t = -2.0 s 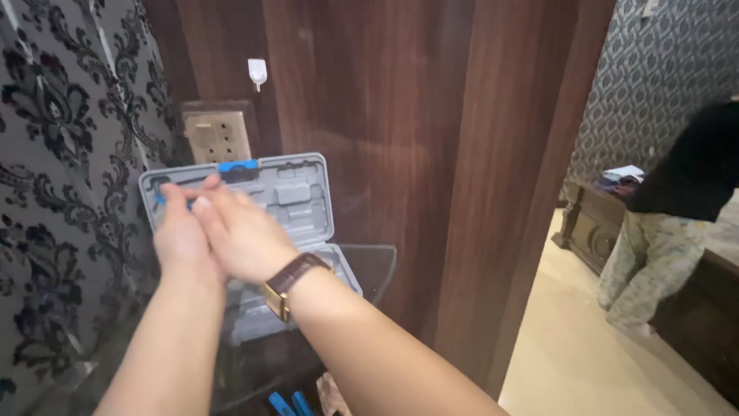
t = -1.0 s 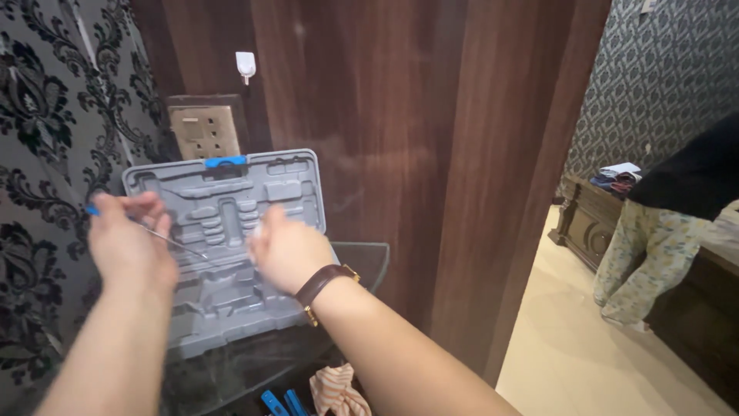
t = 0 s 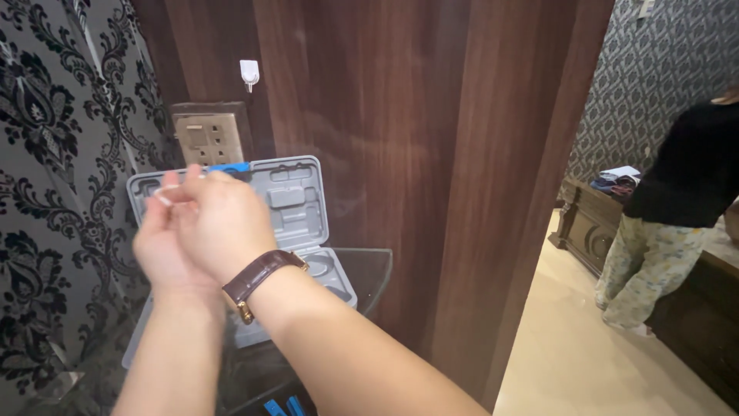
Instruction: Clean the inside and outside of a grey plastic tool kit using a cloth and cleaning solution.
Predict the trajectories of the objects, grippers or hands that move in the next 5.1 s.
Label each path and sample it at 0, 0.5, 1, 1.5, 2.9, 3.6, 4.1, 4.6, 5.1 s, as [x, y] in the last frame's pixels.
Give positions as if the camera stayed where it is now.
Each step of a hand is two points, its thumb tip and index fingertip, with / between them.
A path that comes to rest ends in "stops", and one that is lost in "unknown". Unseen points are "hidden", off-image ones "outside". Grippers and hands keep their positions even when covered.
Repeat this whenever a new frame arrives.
small blue-handled screwdriver: [150, 199] [145, 190] [153, 211] [180, 218] [172, 190] [188, 215] [197, 230] [192, 217] [226, 236]
small orange-and-white striped cloth: [169, 195] [160, 199] [170, 227] [215, 231] [176, 209] [184, 218] [225, 263] [216, 224] [252, 268]
left hand: [152, 198]/[175, 169] [132, 194]/[165, 173] [114, 194]/[147, 197] [186, 212]/[210, 213] [152, 193]/[196, 204] [150, 192]/[177, 192] [160, 205]/[191, 200] [199, 212]/[222, 211] [195, 215]/[223, 207]
right hand: [180, 206]/[168, 197] [166, 194]/[158, 174] [172, 239]/[169, 217] [213, 236]/[230, 251] [184, 213]/[187, 185] [191, 224]/[197, 181] [205, 212]/[200, 221] [219, 224]/[234, 225] [229, 216]/[225, 231]

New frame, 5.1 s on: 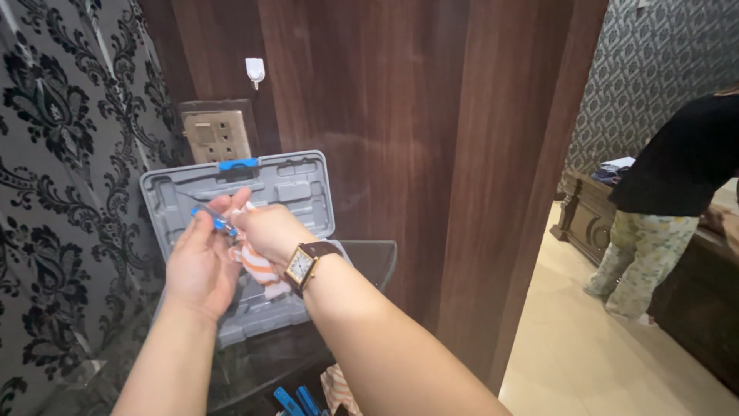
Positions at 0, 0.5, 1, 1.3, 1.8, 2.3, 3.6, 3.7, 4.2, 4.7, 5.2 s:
small blue-handled screwdriver: [229, 230] [171, 235] [201, 228] [180, 230] [183, 229] [186, 228] [216, 259] [210, 264] [204, 255] [198, 232] [207, 234]
small orange-and-white striped cloth: [255, 261] [222, 241] [200, 207] [200, 215] [197, 219] [193, 222] [233, 242] [236, 254] [264, 210] [218, 233] [226, 233]
left hand: [198, 210]/[225, 202] [126, 215]/[146, 214] [181, 215]/[207, 194] [162, 221]/[193, 190] [159, 228]/[228, 209] [172, 235]/[204, 215] [181, 243]/[205, 243] [166, 250]/[193, 247] [160, 241]/[183, 233] [206, 230]/[214, 211] [217, 233]/[231, 220]
right hand: [231, 210]/[227, 226] [215, 244]/[228, 249] [208, 208]/[205, 179] [195, 266]/[174, 237] [181, 239]/[195, 234] [190, 240]/[226, 199] [230, 241]/[244, 270] [237, 250]/[250, 271] [250, 225]/[277, 197] [222, 267]/[229, 229] [234, 256]/[231, 233]

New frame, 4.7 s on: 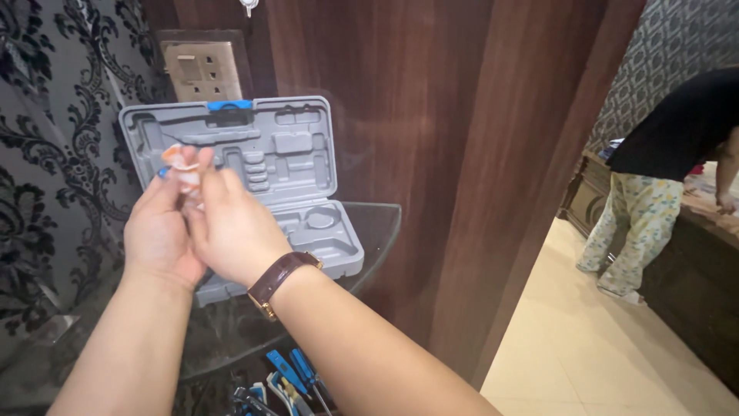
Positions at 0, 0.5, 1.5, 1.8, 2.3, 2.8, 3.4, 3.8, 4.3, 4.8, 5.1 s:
small blue-handled screwdriver: [165, 172] [174, 175] [171, 206] [164, 216] [163, 188] [163, 180] [145, 189] [154, 206] [132, 210] [136, 201] [120, 216]
small orange-and-white striped cloth: [185, 173] [194, 173] [183, 198] [227, 193] [157, 201] [159, 216] [159, 221] [158, 224] [149, 234] [129, 229] [153, 258]
left hand: [174, 170]/[184, 151] [186, 175]/[202, 162] [124, 186]/[158, 190] [114, 206]/[142, 203] [144, 182]/[179, 167] [140, 174]/[191, 171] [159, 176]/[193, 168] [103, 186]/[142, 190] [73, 184]/[102, 177] [79, 184]/[100, 174] [33, 185]/[71, 180]
right hand: [189, 212]/[199, 171] [202, 200]/[201, 175] [178, 210]/[212, 226] [218, 197]/[240, 222] [170, 229]/[165, 190] [166, 224]/[155, 196] [164, 196]/[177, 183] [160, 233]/[178, 215] [157, 242]/[191, 244] [136, 237]/[159, 228] [148, 271]/[196, 267]

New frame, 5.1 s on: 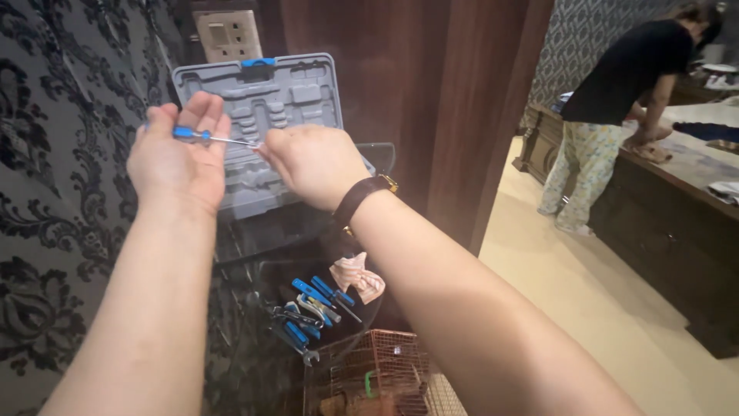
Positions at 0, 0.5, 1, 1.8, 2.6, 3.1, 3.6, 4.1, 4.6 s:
small blue-handled screwdriver: [204, 136] [274, 146] [349, 194] [358, 268] [328, 278] hidden hidden hidden hidden
small orange-and-white striped cloth: [256, 146] [317, 126] [363, 205] [390, 280] hidden hidden hidden hidden hidden
left hand: [149, 110]/[172, 107] [235, 119]/[255, 117] [330, 172]/[345, 174] [335, 260]/[340, 257] [328, 308]/[303, 278] [321, 309]/[299, 282] [312, 310]/[289, 283] [312, 313]/[287, 287] [315, 286]/[297, 255]
right hand: [257, 152]/[281, 155] [318, 123]/[328, 126] [363, 213]/[377, 206] [403, 280]/[408, 275] [348, 296]/[354, 278] [330, 300]/[335, 286] [319, 285]/[324, 283] [320, 293]/[322, 279] [322, 262]/[322, 235]

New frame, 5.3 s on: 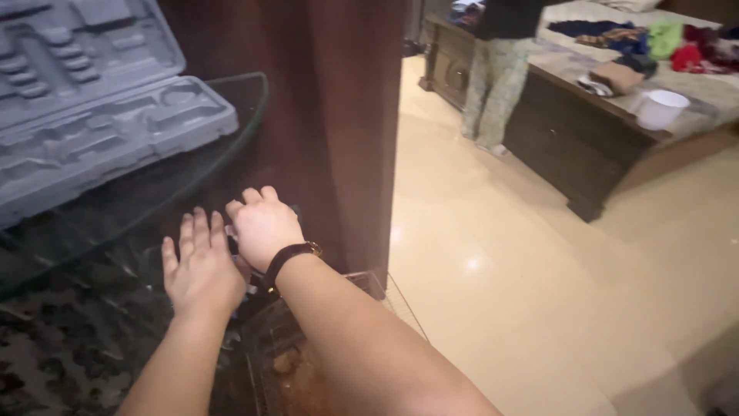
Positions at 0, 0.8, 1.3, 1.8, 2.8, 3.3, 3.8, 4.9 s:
small orange-and-white striped cloth: [231, 232] [432, 196] [582, 178] [728, 160] outside outside [725, 75] [706, 55]
left hand: [239, 260]/[212, 212] [422, 207]/[404, 164] [567, 176]/[559, 131] [701, 171]/[704, 128] [736, 141]/outside [730, 113]/[736, 77] [704, 93]/[712, 62] [701, 60]/[699, 44]
right hand: [233, 233]/[236, 219] [434, 195]/[439, 183] [586, 163]/[594, 152] [730, 161]/outside outside outside [726, 76]/[736, 70] [713, 55]/[715, 50]

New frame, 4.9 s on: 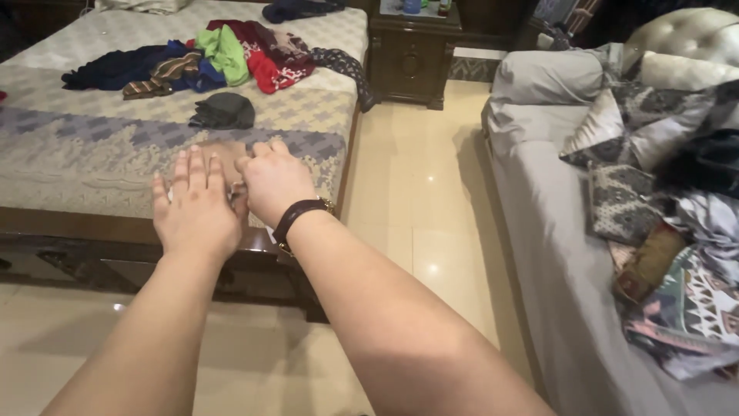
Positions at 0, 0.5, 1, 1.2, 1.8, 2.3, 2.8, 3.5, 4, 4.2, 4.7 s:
small orange-and-white striped cloth: [238, 190] [254, 174] [273, 178] [288, 197] hidden hidden hidden hidden hidden [327, 303] hidden
left hand: [241, 188]/[212, 155] [258, 185]/[232, 148] [279, 205]/[265, 173] [291, 219]/[281, 190] [303, 273]/[303, 245] [311, 308]/[311, 268] [325, 332]/[327, 277] [328, 337]/[327, 276] [328, 335]/[328, 274] [326, 338]/[327, 278] [328, 336]/[329, 272]
right hand: [248, 184]/[243, 173] [265, 174]/[261, 162] [281, 202]/[281, 180] [290, 219]/[293, 199] [313, 258]/[313, 250] [313, 296]/[316, 285] [308, 336]/[316, 298] [320, 315]/[321, 316] [315, 312]/[319, 301] [311, 328]/[315, 312] [316, 310]/[316, 316]

